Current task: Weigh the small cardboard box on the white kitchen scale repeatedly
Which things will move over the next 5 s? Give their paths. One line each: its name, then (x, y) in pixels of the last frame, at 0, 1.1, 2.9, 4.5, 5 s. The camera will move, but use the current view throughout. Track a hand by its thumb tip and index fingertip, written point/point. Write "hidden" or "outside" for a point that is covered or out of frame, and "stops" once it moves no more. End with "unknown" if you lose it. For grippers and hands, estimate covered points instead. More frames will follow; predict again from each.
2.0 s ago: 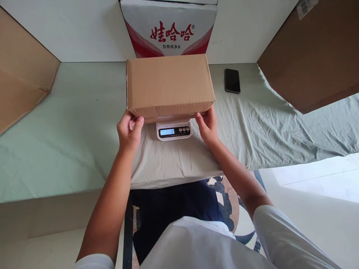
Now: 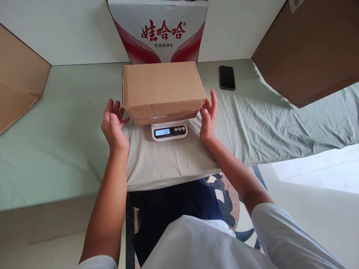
left hand: (110, 113)/(111, 100) (130, 113)/(123, 115) unknown
right hand: (204, 108)/(211, 87) (206, 99)/(203, 100) (206, 97)/(203, 106) (205, 99)/(201, 106) (204, 100)/(201, 107)

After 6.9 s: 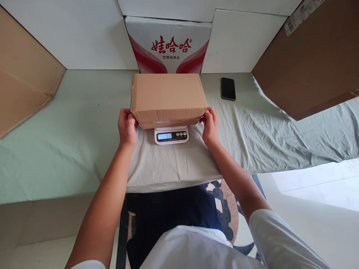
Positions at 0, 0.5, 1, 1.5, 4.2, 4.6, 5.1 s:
small brown cardboard box: (169, 100) (169, 100) (169, 100) (169, 100) (167, 81) stops
left hand: (134, 110)/(129, 118) (134, 109)/(130, 117) (131, 109)/(128, 118) (130, 109)/(129, 118) (133, 84)/(141, 89) (92, 89)/(117, 87) (106, 87)/(117, 87)
right hand: (205, 108)/(203, 116) (205, 106)/(204, 117) (205, 107)/(204, 117) (206, 106)/(204, 117) (189, 87)/(195, 81) (207, 90)/(207, 91) (207, 88)/(207, 90)

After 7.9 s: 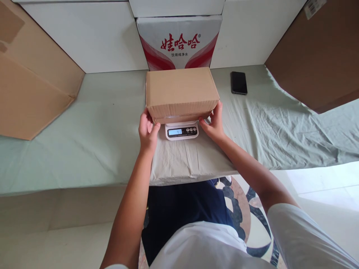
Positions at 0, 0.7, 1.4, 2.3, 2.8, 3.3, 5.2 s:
left hand: (160, 124)/(150, 105) (147, 121)/(136, 104) (143, 119)/(134, 106) (148, 118)/(140, 106) (148, 116)/(141, 106) (148, 116)/(141, 107) (204, 163)/(197, 169)
right hand: (198, 120)/(209, 97) (220, 110)/(228, 90) (228, 103)/(225, 102) (224, 101)/(222, 104) stops

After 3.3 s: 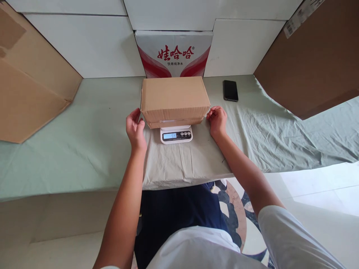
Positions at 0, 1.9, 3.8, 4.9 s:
small brown cardboard box: (174, 101) (174, 101) (170, 84) (169, 86)
left hand: (143, 120)/(137, 111) (196, 165)/(189, 171) (155, 96)/(149, 92) (158, 96)/(153, 95)

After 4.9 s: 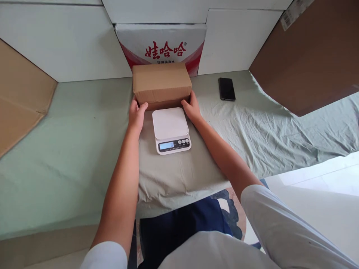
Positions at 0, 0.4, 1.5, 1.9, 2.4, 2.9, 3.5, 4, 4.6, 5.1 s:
small brown cardboard box: (162, 86) (162, 82) (169, 107) stops
left hand: (149, 99)/(144, 98) (152, 100)/(143, 98) (137, 138)/(145, 123) (137, 137)/(145, 123) (138, 137)/(142, 119) (108, 131)/(109, 117) (111, 130)/(113, 117) (110, 130)/(113, 117) (112, 128)/(116, 117) (113, 130)/(119, 116)
right hand: (179, 100)/(183, 90) (177, 100)/(183, 86) (186, 128)/(195, 108) (185, 128)/(195, 109) (188, 128)/(201, 104) (207, 118)/(206, 112) (204, 119)/(203, 114) (208, 119)/(205, 118) (209, 121)/(208, 128) (204, 116)/(201, 122)

